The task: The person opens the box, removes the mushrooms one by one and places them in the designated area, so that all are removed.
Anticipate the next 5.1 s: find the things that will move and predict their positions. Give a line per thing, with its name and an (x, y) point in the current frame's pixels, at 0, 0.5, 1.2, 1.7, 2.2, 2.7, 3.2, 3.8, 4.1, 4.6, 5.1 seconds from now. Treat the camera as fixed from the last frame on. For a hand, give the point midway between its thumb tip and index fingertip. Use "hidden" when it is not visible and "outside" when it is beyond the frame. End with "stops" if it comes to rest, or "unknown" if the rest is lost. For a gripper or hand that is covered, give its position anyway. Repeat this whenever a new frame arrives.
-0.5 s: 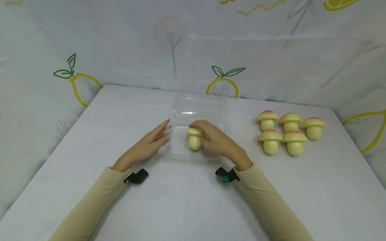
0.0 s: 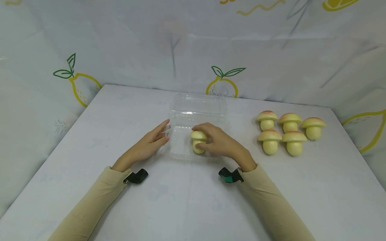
pale yellow toy mushroom with reddish cap: (199, 141) (201, 140) (208, 134) (219, 128) (234, 126) (249, 128) (267, 127) (284, 125) (293, 125) (302, 126) (313, 127)
right hand: (199, 139) (200, 142) (209, 134) (220, 129) (235, 127) (252, 129) (268, 127) (287, 126) (296, 126) (305, 127) (315, 128)

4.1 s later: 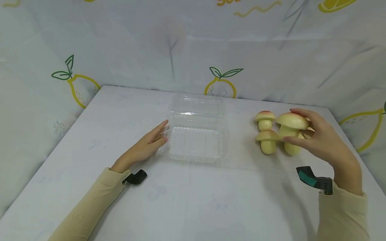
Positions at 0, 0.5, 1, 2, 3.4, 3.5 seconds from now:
pale yellow toy mushroom with reddish cap: (291, 125) (299, 126) (310, 127) (324, 133) (317, 145) (316, 146)
right hand: (293, 126) (302, 127) (312, 128) (325, 130) (322, 143) (322, 143)

